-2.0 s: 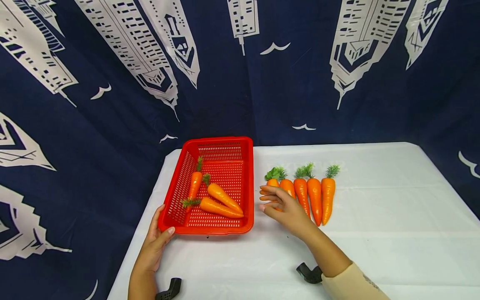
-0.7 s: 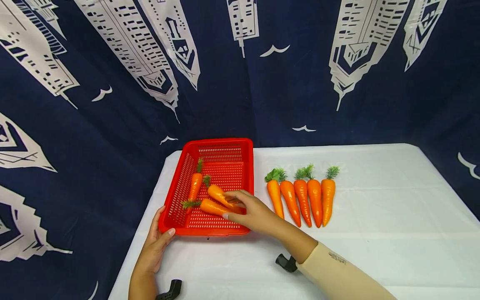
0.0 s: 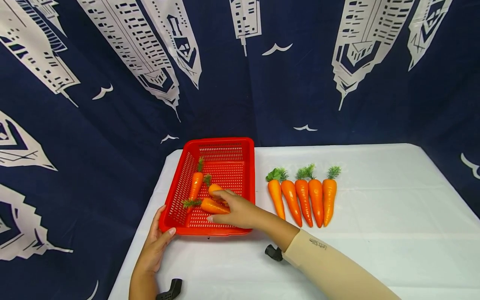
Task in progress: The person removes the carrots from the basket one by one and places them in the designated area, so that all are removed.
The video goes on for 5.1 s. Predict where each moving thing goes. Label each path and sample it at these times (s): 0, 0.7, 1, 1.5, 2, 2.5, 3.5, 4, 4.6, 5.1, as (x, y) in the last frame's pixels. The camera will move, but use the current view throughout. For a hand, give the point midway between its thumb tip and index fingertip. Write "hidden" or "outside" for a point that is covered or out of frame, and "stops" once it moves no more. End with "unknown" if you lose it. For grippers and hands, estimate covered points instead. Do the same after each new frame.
orange toy carrot: (215, 208) (215, 208) (211, 209) (209, 222) (208, 222) (207, 220) (213, 213) (221, 207) (233, 197) (250, 193)
right hand: (215, 205) (210, 206) (210, 208) (209, 222) (209, 224) (209, 222) (215, 211) (222, 204) (234, 191) (253, 185)

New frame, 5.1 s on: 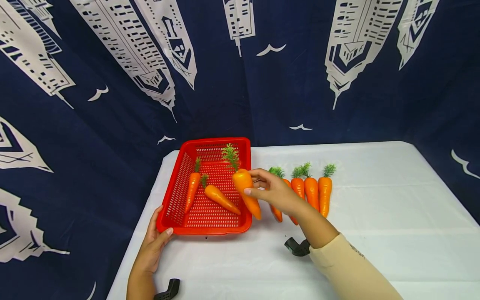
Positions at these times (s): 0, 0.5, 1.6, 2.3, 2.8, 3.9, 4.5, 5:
orange toy carrot: (246, 191) (267, 191) (314, 194) (334, 197) stops
right hand: (249, 184) (270, 180) (324, 181) (346, 186) (348, 189) (353, 182) (339, 176) (318, 178)

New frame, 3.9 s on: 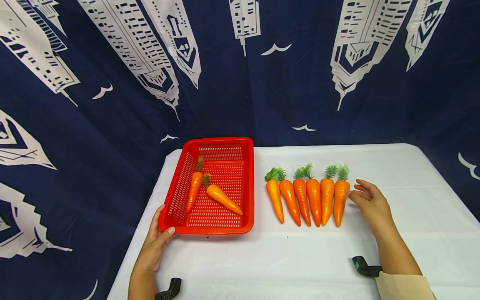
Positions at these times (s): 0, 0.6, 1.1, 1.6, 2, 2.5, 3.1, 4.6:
right hand: (357, 184) (343, 178) (322, 180) (305, 181) (289, 185) (270, 191) (249, 195) (220, 189)

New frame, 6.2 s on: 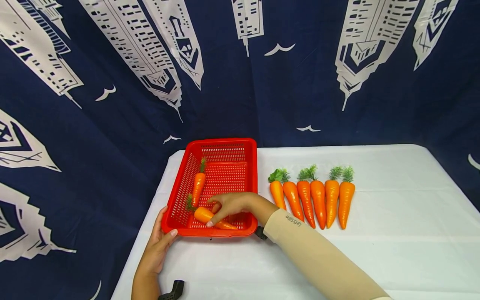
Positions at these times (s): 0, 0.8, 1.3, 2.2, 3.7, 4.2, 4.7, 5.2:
yellow-orange toy carrot: (211, 219) (209, 222) (207, 221) (208, 210) (241, 194) (263, 194) (287, 194) (319, 195)
right hand: (212, 213) (212, 222) (211, 224) (209, 211) (241, 190) (264, 189) (287, 188) (321, 188)

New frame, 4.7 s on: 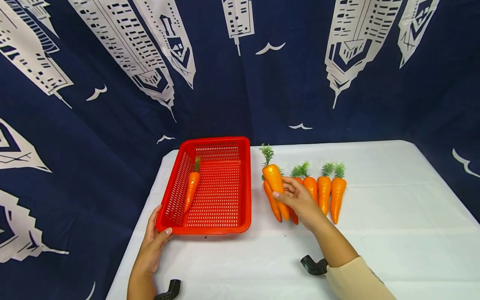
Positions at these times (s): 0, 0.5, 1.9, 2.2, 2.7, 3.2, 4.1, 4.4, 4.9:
yellow-orange toy carrot: (277, 188) (307, 188) (351, 197) (350, 198) (346, 196) stops
right hand: (280, 185) (313, 184) (359, 195) (360, 198) (365, 197) (360, 186) (318, 166) (306, 159) (290, 150)

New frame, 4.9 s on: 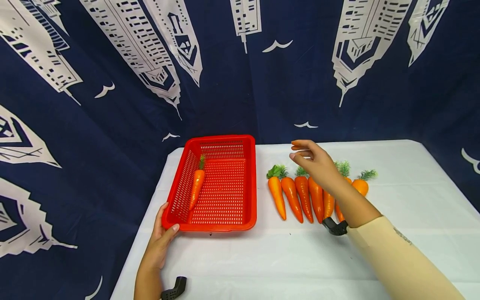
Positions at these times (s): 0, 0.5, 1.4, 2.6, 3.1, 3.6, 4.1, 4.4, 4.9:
dark orange toy carrot: (197, 187) (197, 187) (197, 187) (197, 187) (197, 187) (195, 187) (195, 187) (195, 187) (188, 194)
right hand: (296, 148) (269, 144) (234, 139) (209, 149) (201, 164) (201, 171) (201, 175) (199, 178) (192, 183)

